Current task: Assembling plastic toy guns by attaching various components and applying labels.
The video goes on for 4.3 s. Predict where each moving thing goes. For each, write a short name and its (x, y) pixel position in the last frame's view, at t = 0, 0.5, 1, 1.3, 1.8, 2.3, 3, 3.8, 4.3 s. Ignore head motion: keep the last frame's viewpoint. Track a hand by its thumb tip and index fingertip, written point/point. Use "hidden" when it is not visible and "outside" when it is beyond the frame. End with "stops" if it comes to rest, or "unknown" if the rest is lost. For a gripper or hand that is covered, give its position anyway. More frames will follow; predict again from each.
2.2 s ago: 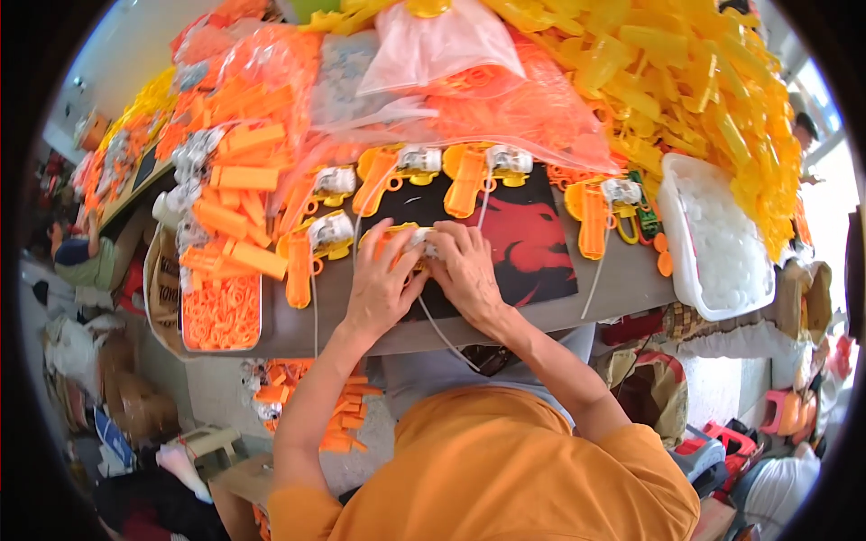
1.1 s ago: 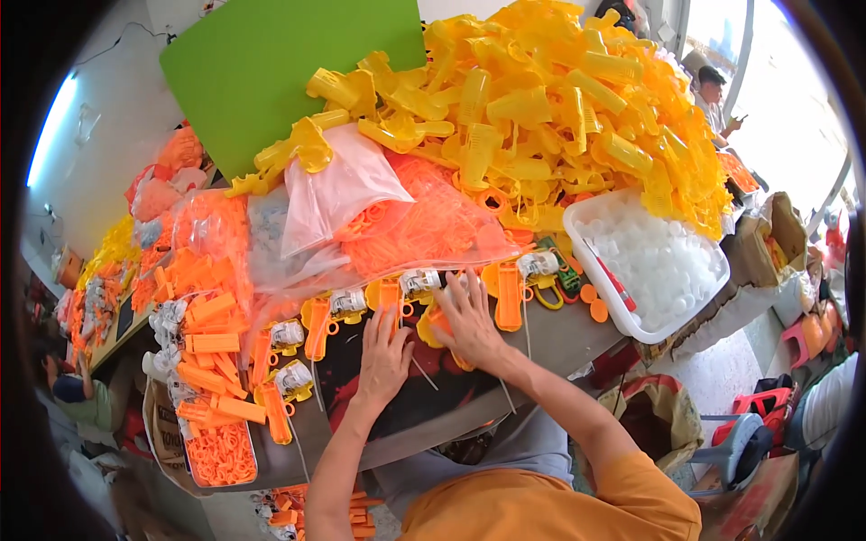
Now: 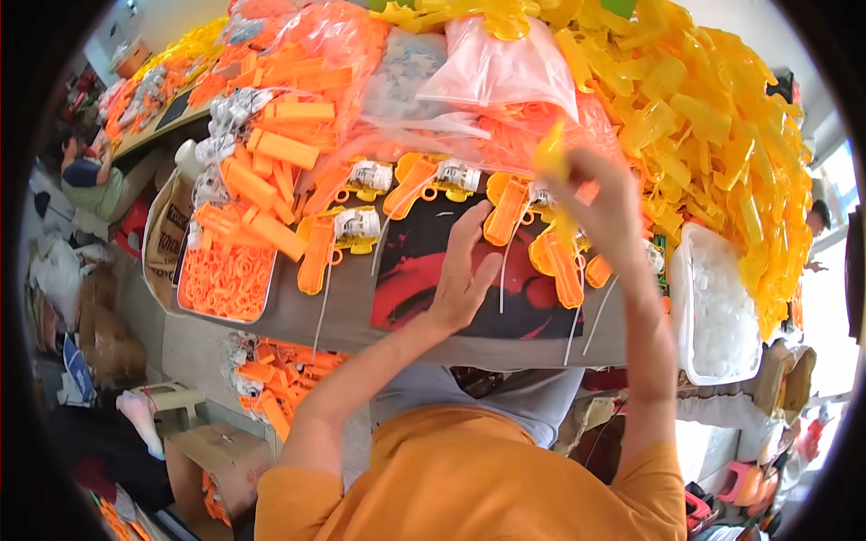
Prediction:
yellow plastic gun shell: (552, 156) (409, 250) (415, 237) (417, 240) (422, 237) (421, 238) (423, 235) (430, 246) (430, 246)
white motor mechanism with tube: hidden hidden hidden hidden hidden hidden (264, 104) (477, 151) (607, 260)
orange battery grip piece: hidden hidden hidden hidden hidden hidden hidden (460, 260) (581, 321)
left hand: (496, 264)/(481, 212) (398, 270)/(388, 246) (237, 256)/(240, 244) (239, 86)/(239, 77) (244, 88)/(243, 63) (201, 154)/(189, 125) (248, 84)/(245, 84) (474, 74)/(473, 57) (425, 217)/(435, 180)
right hand: (541, 175)/(550, 167) (445, 270)/(436, 234) (459, 260)/(452, 241) (463, 269)/(454, 258) (463, 269)/(454, 261) (461, 273)/(452, 267) (459, 272)/(449, 266) (489, 89)/(473, 57) (616, 211)/(598, 211)

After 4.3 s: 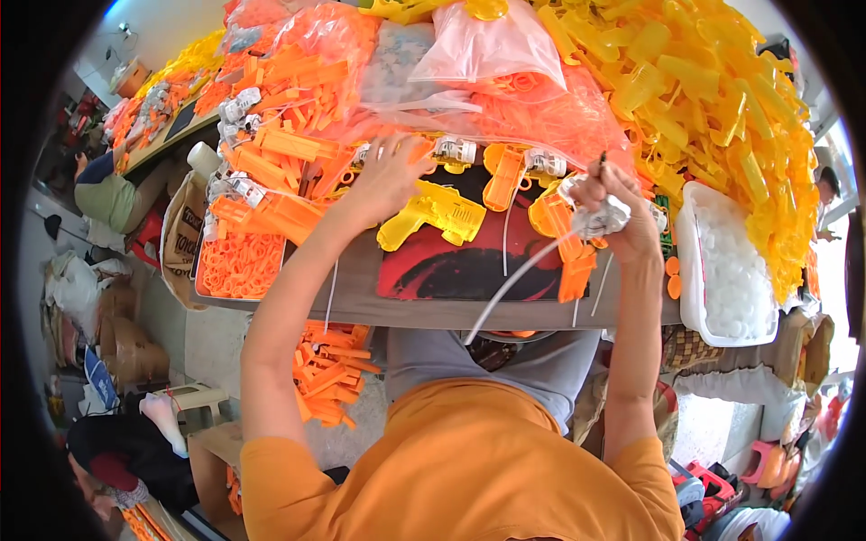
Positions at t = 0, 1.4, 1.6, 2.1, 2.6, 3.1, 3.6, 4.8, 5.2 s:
yellow plastic gun shell: (433, 212) (446, 220) (454, 216) (439, 212) (448, 210) (437, 213) (441, 214) (426, 206) (428, 210)
white motor mechanism with tube: (602, 216) hidden hidden hidden (484, 222) (489, 225) (489, 225) hidden hidden
orange battery grip piece: (576, 270) (514, 280) (514, 280) (514, 280) (503, 261) (523, 193) (527, 175) (420, 234) (425, 229)
left hand: (426, 193)/(432, 158) (434, 221)/(434, 202) (439, 221)/(439, 203) (448, 234)/(441, 221) (446, 223)/(439, 225) (452, 228)/(450, 224) (457, 231)/(456, 225) (431, 250)/(419, 220) (431, 245)/(418, 215)
right hand: (602, 165)/(586, 168) (472, 239)/(480, 238) (473, 235)/(480, 233) (466, 229)/(469, 215) (516, 281)/(512, 246) (533, 183)/(539, 183) (539, 158)/(548, 152) (453, 217)/(454, 217) (453, 220)/(453, 216)

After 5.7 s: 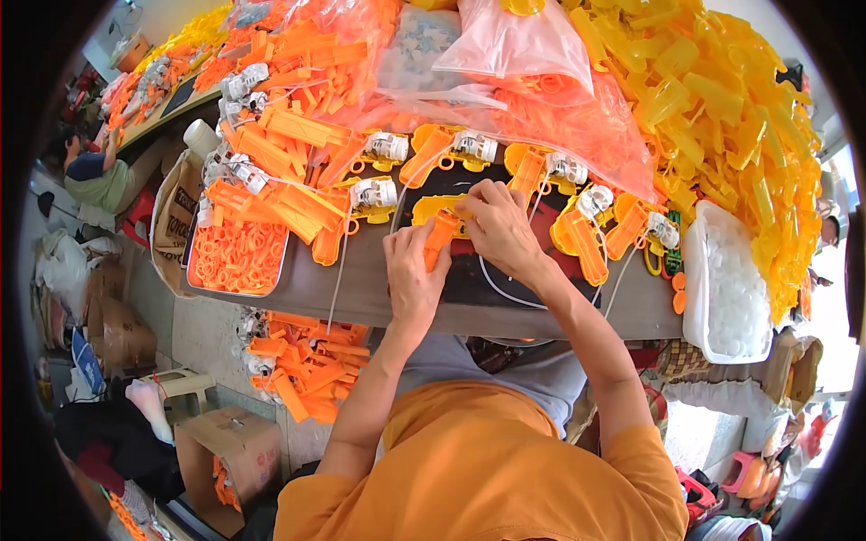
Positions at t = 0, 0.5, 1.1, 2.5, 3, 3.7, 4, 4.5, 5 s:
yellow plastic gun shell: (437, 208) (452, 210) (454, 217) (469, 217) (466, 224) (474, 230) (476, 219) (474, 228) (465, 230)
white motor mechanism with tube: hidden (495, 229) (493, 226) (456, 209) (471, 211) (465, 211) (450, 192) (479, 209) (481, 210)
orange battery grip piece: (440, 237) (432, 235) (431, 226) hidden hidden hidden (424, 255) (424, 260) (430, 242)
left hand: (444, 249)/(432, 220) (437, 245)/(428, 214) (437, 239)/(433, 223) (449, 221)/(450, 188) (459, 224)/(463, 191) (453, 226)/(456, 192) (450, 216)/(451, 187) (457, 222)/(478, 188) (458, 224)/(480, 186)
right hand: (472, 223)/(459, 210) (489, 240)/(484, 206) (489, 237)/(496, 207) (466, 221)/(471, 218) (465, 236)/(462, 220) (477, 258)/(480, 194) (478, 255)/(492, 188) (477, 250)/(494, 182) (467, 248)/(493, 188)

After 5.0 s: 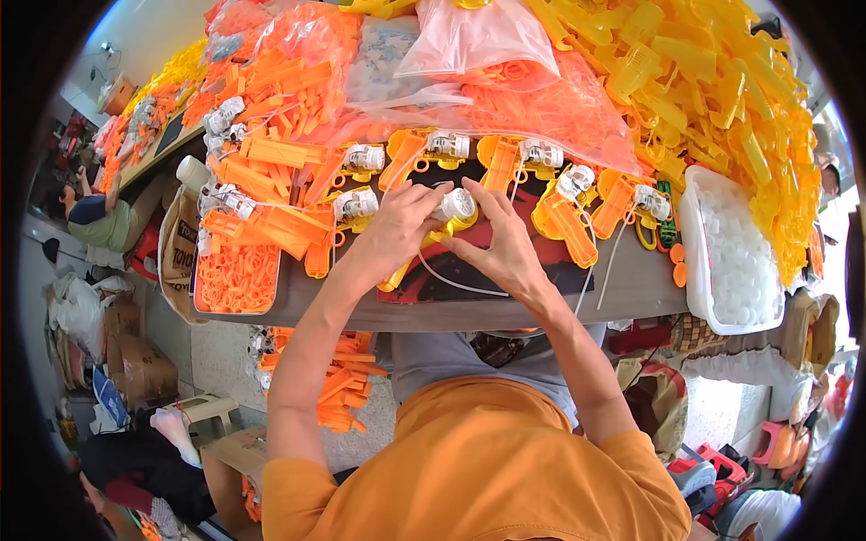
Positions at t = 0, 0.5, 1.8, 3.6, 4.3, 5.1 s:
orange battery grip piece: (412, 243) (417, 226) hidden (413, 260) (412, 250) hidden
left hand: (436, 223)/(452, 183) (433, 223)/(425, 209) (432, 249)/(441, 216) (421, 234)/(416, 223) (413, 239)/(422, 216) (416, 230)/(420, 210)
right hand: (447, 245)/(465, 183) (460, 257)/(453, 216) (604, 185)/(604, 177) (468, 239)/(467, 211) (459, 223)/(461, 192) (451, 217)/(455, 189)

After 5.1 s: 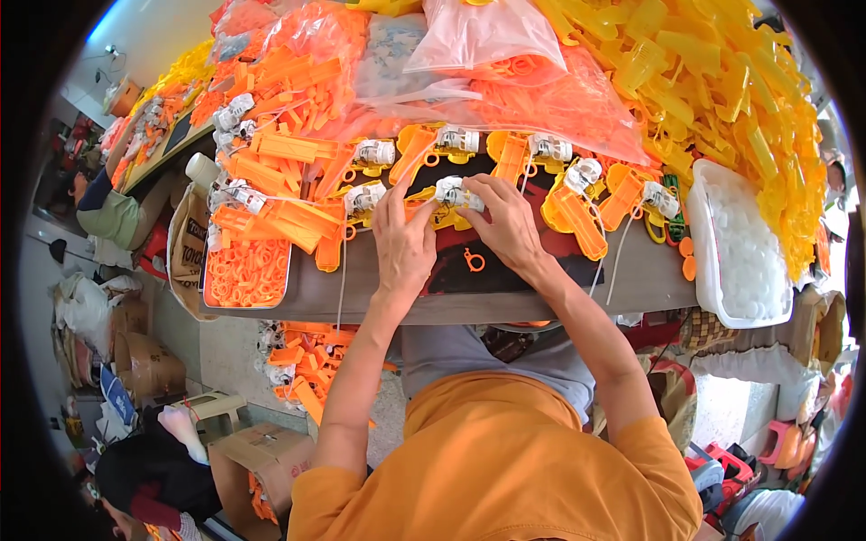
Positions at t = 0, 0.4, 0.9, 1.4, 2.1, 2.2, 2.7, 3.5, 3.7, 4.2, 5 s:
orange battery grip piece: hidden hidden (416, 254) (416, 254) (416, 254) (416, 254) (407, 252) (402, 248) (398, 248) (406, 245) (417, 241)
left hand: (427, 224)/(431, 204) (427, 219)/(431, 206) (429, 203)/(432, 185) (430, 204)/(433, 186) (434, 213)/(443, 171) (431, 216)/(439, 178) (428, 213)/(439, 175) (424, 205)/(442, 175) (425, 205)/(435, 169) (425, 206)/(437, 170) (423, 227)/(419, 206)
right hand: (462, 212)/(466, 183) (452, 211)/(457, 186) (459, 212)/(457, 183) (461, 209)/(455, 180) (457, 236)/(462, 162) (458, 241)/(459, 166) (446, 237)/(457, 163) (441, 228)/(457, 156) (434, 225)/(456, 154) (428, 219)/(453, 152) (472, 277)/(471, 265)

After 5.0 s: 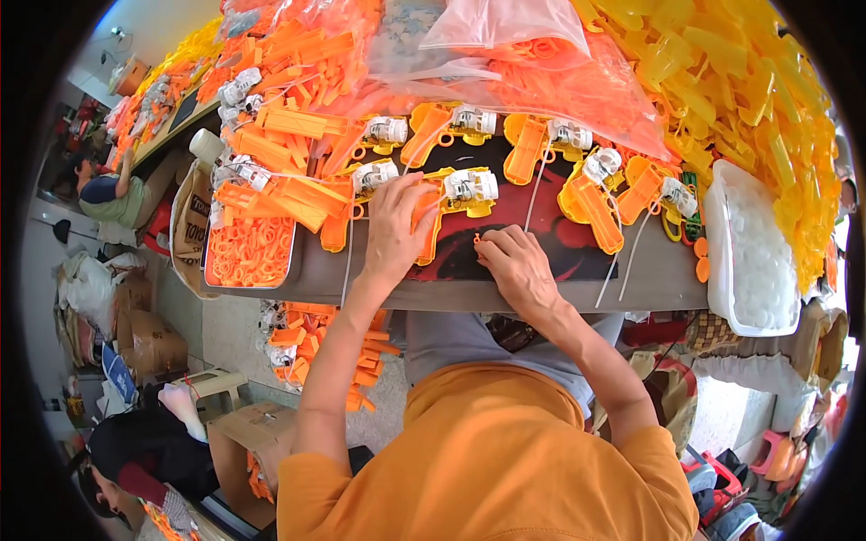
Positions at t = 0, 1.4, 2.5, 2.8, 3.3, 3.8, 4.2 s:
yellow plastic gun shell: (449, 202) (448, 200) (440, 200) (448, 187) (468, 167) (466, 158) (466, 158)
white motor mechanism with tube: (471, 185) (471, 185) (457, 187) (463, 183) (491, 153) stops
orange battery grip piece: (426, 223) (426, 236) (423, 224) (431, 206) (448, 172) (445, 165) (445, 165)
orange ring trigger: (479, 242) (444, 211) (442, 220) (446, 217) (464, 183) stops
left hand: (433, 208)/(430, 187) (445, 204)/(426, 192) (414, 215)/(408, 207) (438, 233)/(428, 201) (449, 210)/(455, 171) (449, 217)/(452, 179) (447, 225)/(453, 195)
right hand: (482, 263)/(482, 250) (458, 245)/(447, 219) (461, 193)/(460, 170) (461, 193)/(467, 163) (518, 192)/(517, 178) (526, 66)/(531, 52) outside

